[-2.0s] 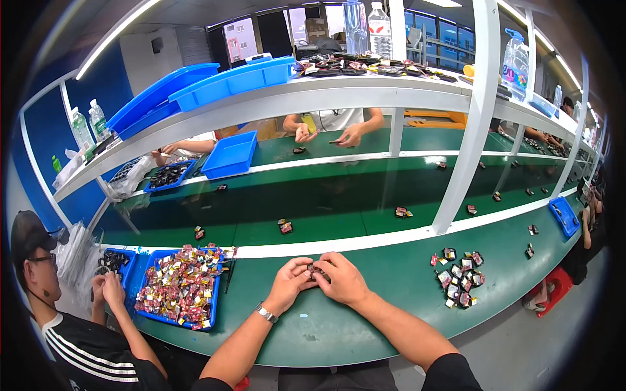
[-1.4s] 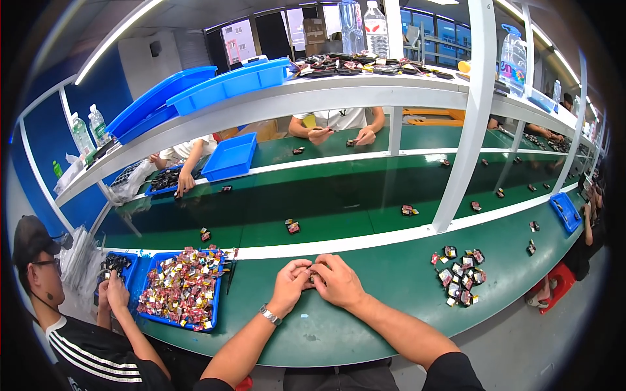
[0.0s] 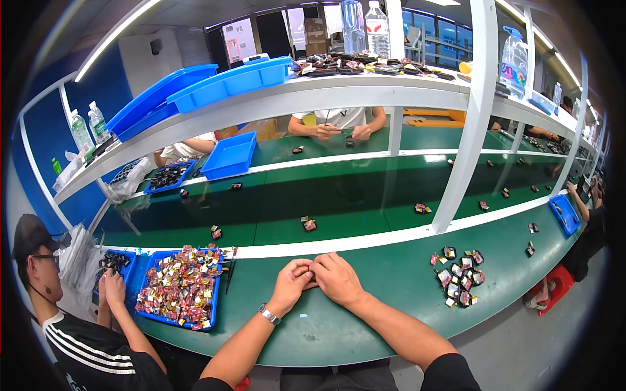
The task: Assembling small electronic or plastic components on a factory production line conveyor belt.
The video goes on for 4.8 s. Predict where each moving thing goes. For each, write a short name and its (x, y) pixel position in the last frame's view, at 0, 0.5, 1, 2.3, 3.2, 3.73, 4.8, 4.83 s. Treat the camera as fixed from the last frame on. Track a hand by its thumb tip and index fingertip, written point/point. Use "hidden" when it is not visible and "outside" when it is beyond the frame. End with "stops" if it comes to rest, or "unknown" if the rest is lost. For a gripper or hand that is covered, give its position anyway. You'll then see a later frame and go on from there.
small black module with red circuit board: (311, 275) (313, 277) (317, 272) (368, 216) stops
small black module with red circuit board: (309, 225) (309, 225) (309, 225) (339, 219) (314, 274) stops
right hand: (318, 275)/(314, 269) (318, 275)/(314, 269) (314, 275)/(314, 270) (332, 229)/(344, 211) (324, 280)/(319, 273) (320, 282)/(320, 278) (316, 278)/(313, 272) (316, 278)/(313, 272)

